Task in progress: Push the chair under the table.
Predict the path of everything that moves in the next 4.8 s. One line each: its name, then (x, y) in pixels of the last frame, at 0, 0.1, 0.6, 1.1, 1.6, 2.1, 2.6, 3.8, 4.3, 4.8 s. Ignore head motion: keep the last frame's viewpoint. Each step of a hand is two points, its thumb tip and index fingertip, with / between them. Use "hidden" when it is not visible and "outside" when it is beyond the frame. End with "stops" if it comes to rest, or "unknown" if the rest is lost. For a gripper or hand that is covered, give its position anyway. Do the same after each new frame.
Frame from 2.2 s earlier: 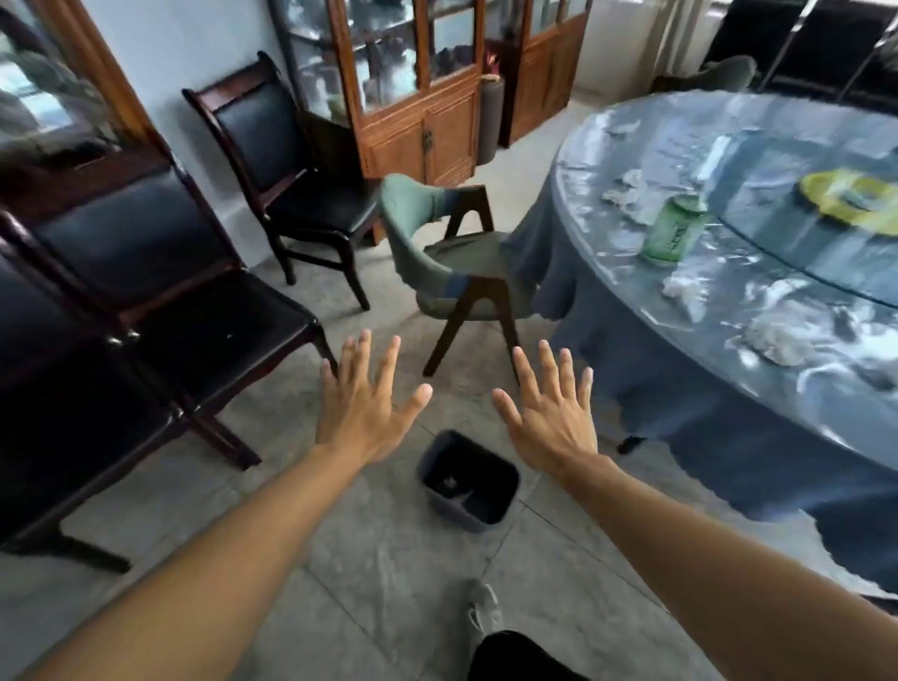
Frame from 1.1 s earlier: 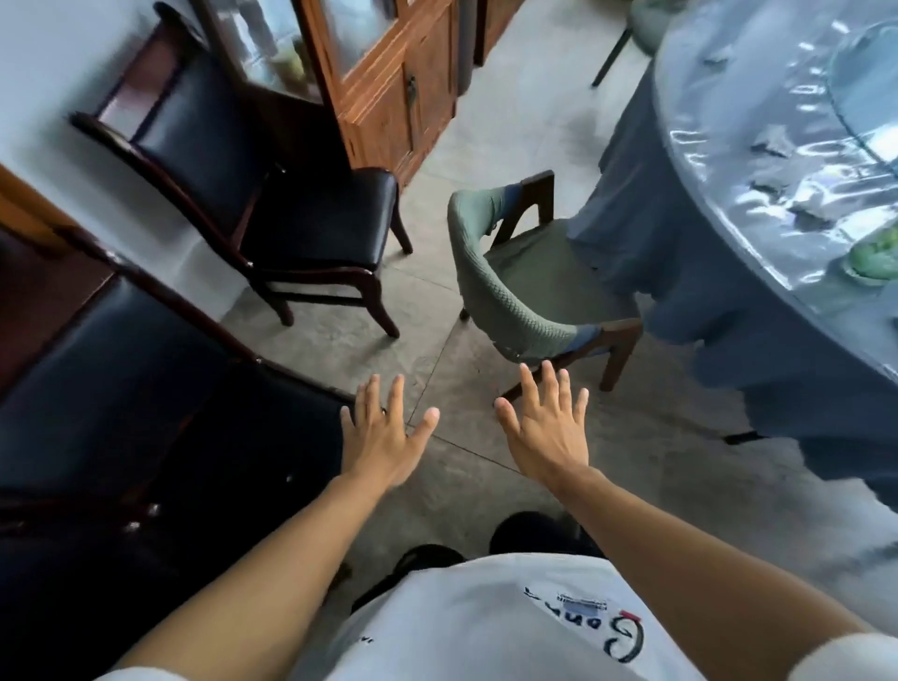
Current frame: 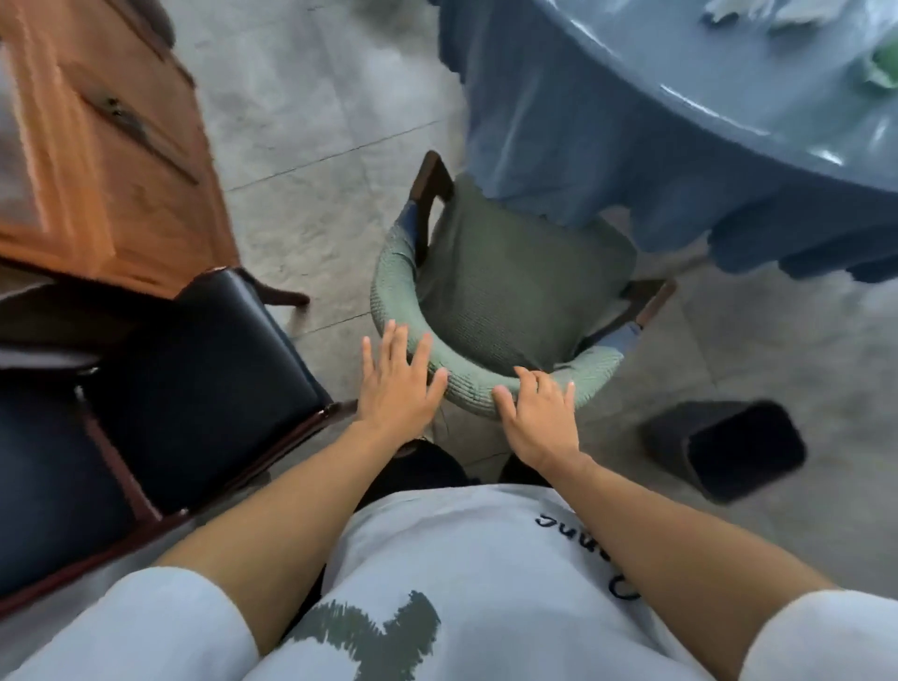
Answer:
green covered wooden armchair: (505, 295) (504, 299) (506, 305) (515, 284) (539, 245) (542, 234) (551, 217) (561, 211) (595, 176) (595, 176)
left hand: (445, 370)/(424, 336) (441, 369)/(424, 337) (442, 354)/(440, 317) (457, 313)/(461, 269) (497, 241)/(502, 202) (533, 174)/(541, 131) (574, 118)/(589, 54) (621, 40)/outside (474, 92)/(452, 50) (307, 28)/(268, 6)
right hand: (500, 386)/(519, 371) (500, 386)/(514, 382) (504, 382)/(527, 366) (520, 344)/(546, 321) (558, 274)/(581, 257) (593, 213)/(618, 196) (621, 126)/(663, 97) (642, 81)/(685, 61) (507, 111)/(538, 81) (344, 4)/outside

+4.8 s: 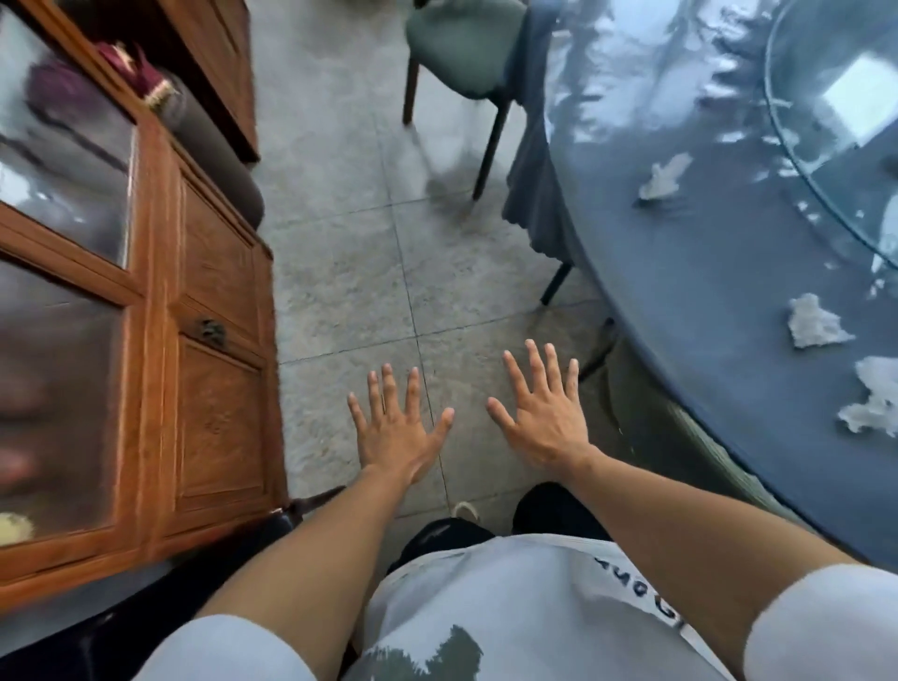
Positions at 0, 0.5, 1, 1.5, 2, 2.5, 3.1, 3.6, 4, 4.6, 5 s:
green covered wooden armchair: (470, 49) (470, 49) (470, 49) (470, 49) (470, 49) (470, 49) (540, 38) (506, 72) (482, 57) (481, 59) (508, 55)
left hand: (448, 407)/(408, 367) (400, 210)/(362, 189) (344, 56)/(312, 50) outside outside outside outside outside outside outside outside
right hand: (491, 398)/(510, 351) (437, 200)/(454, 171) (379, 64)/(396, 48) outside outside outside outside outside outside outside outside

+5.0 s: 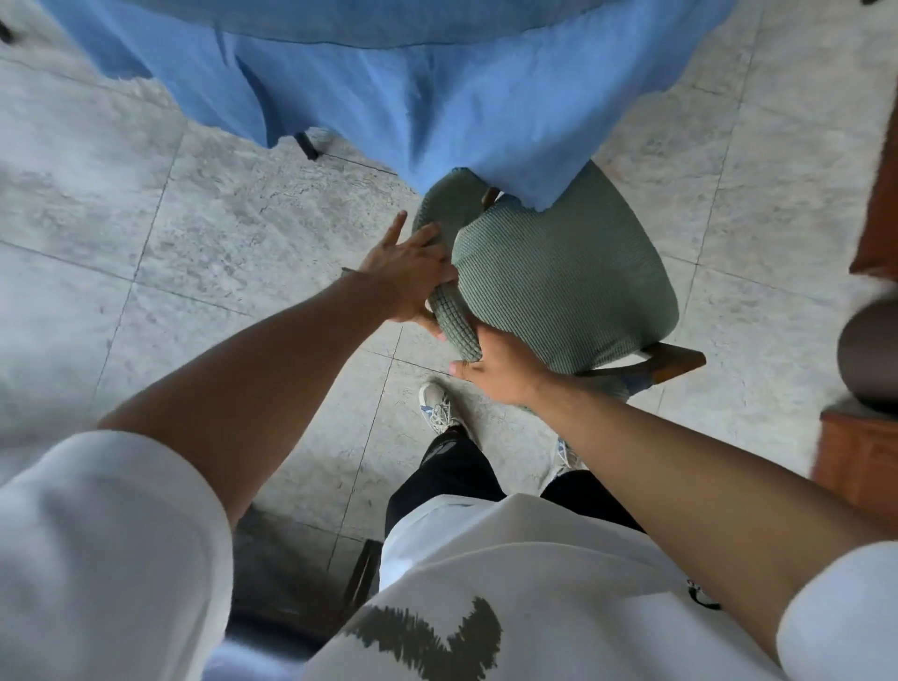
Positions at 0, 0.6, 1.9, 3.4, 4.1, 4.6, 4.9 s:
green covered wooden armchair: (554, 281) (560, 333) (571, 335) (546, 135) (539, 88) (547, 78) (542, 80)
left hand: (441, 339)/(448, 279) (575, 512)/(530, 460) (662, 487)/(607, 432) (600, 179)/(563, 132) (547, 38)/outside (547, 3)/outside (551, 6)/outside
right hand: (448, 365)/(455, 308) (602, 510)/(562, 449) (669, 433)/(655, 426) (632, 167)/(618, 130) (592, 30)/outside outside outside

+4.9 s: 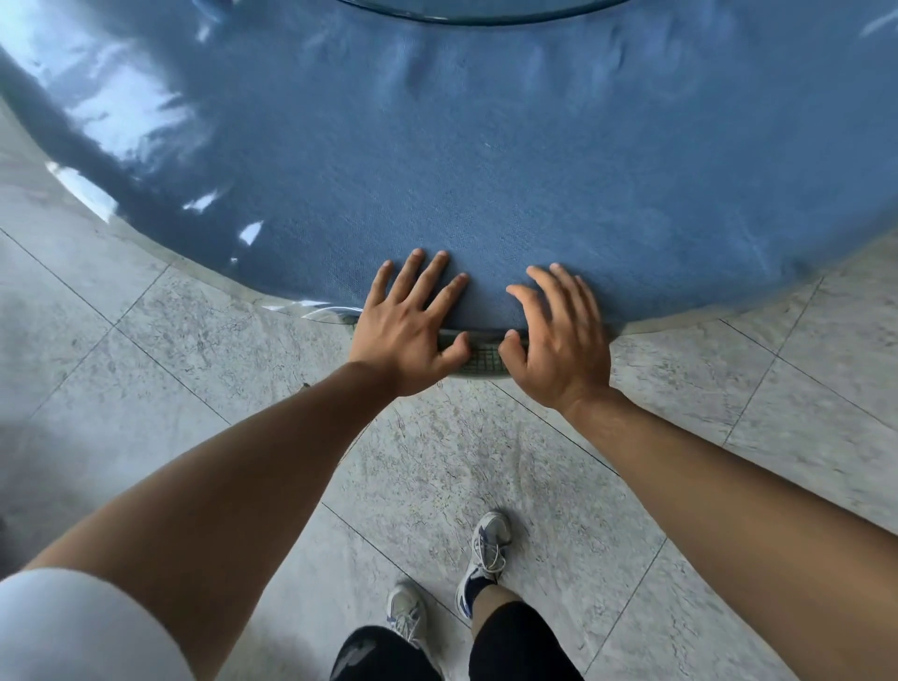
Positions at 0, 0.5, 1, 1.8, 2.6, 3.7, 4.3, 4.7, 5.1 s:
green covered wooden armchair: (483, 354) (460, 351) (460, 351) hidden hidden hidden hidden hidden hidden
left hand: (464, 336)/(456, 277) (405, 377)/(397, 323) (21, 426)/(9, 393) outside outside outside outside outside outside
right hand: (517, 330)/(523, 288) (449, 348)/(474, 297) (89, 392)/(119, 326) outside outside outside outside outside outside

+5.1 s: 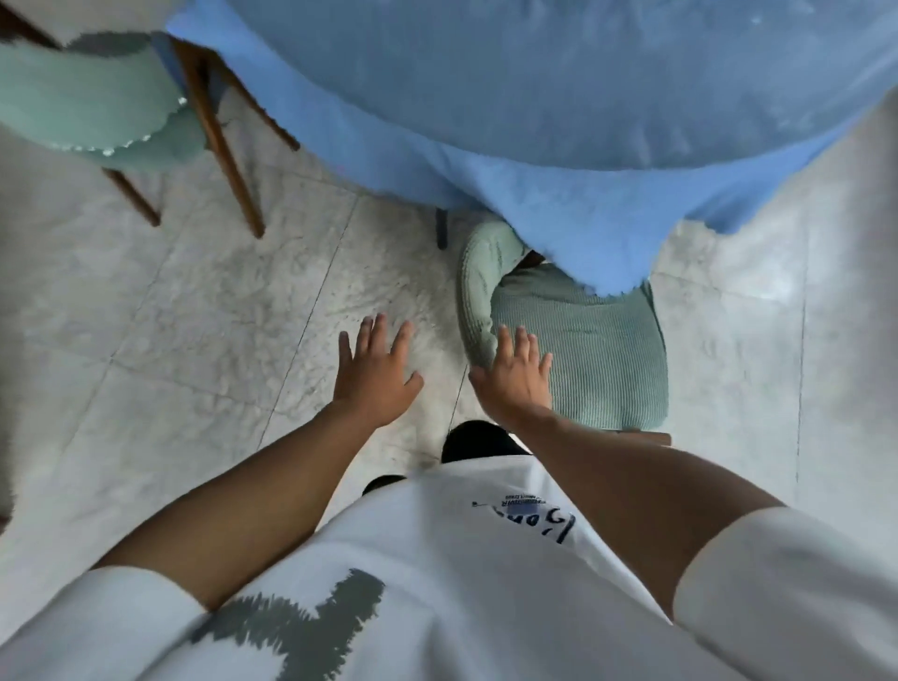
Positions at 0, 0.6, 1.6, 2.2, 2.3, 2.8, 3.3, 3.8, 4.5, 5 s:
green covered wooden armchair: (564, 344) (554, 335) (523, 345) (514, 398) (511, 398) (549, 354) (574, 308) (589, 270) (585, 234) (583, 233)
left hand: (419, 367)/(403, 318) (464, 303)/(493, 288) (407, 378)/(430, 346) (473, 481)/(470, 434) (473, 476)/(474, 431) (521, 402)/(526, 367) (574, 351)/(563, 323) (617, 287)/(601, 254) (594, 202)/(594, 154) (584, 161)/(580, 133)
right hand: (477, 367)/(506, 325) (461, 330)/(488, 320) (465, 384)/(452, 407) (495, 506)/(499, 501) (497, 506)/(503, 494) (563, 438)/(568, 421) (620, 374)/(619, 355) (665, 293)/(660, 270) (653, 197)/(661, 165) (645, 164)/(650, 138)

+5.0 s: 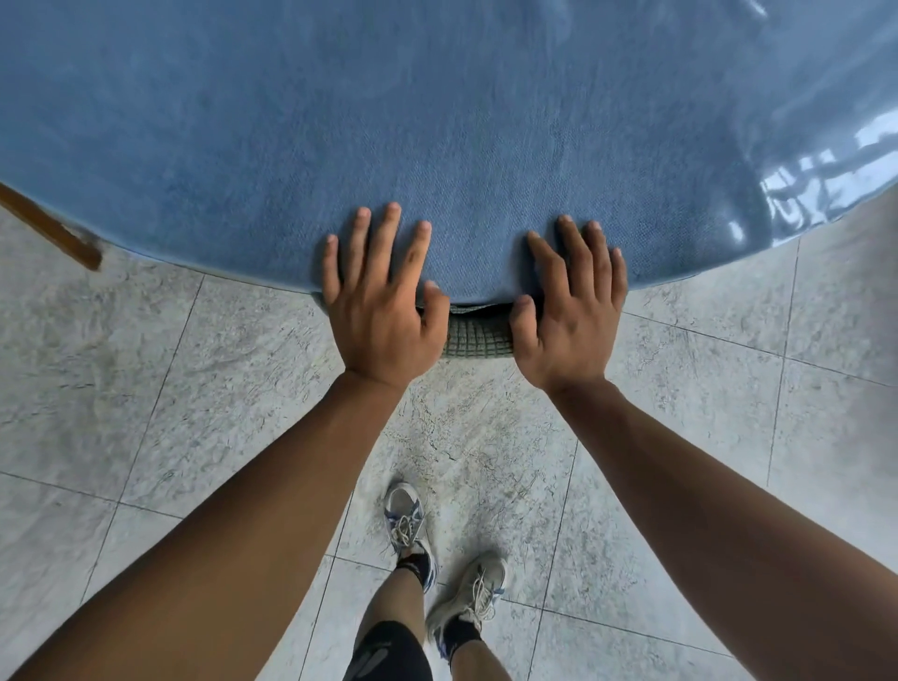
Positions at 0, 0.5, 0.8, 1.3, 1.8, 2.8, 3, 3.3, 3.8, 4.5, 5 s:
green covered wooden armchair: (474, 331) (476, 319) (461, 298) (461, 298) (461, 298) hidden hidden hidden hidden hidden hidden
green covered wooden armchair: (45, 225) (45, 225) (45, 225) (45, 225) (45, 225) (45, 225) (45, 225) (45, 225) outside outside outside
left hand: (421, 280)/(414, 227) (437, 292)/(408, 247) (414, 471)/(366, 413) outside/(177, 671) outside outside outside outside outside outside outside
right hand: (527, 293)/(543, 236) (518, 299)/(541, 251) (489, 477)/(512, 406) (316, 674)/(338, 560) (7, 634)/(53, 514) outside outside outside outside outside outside

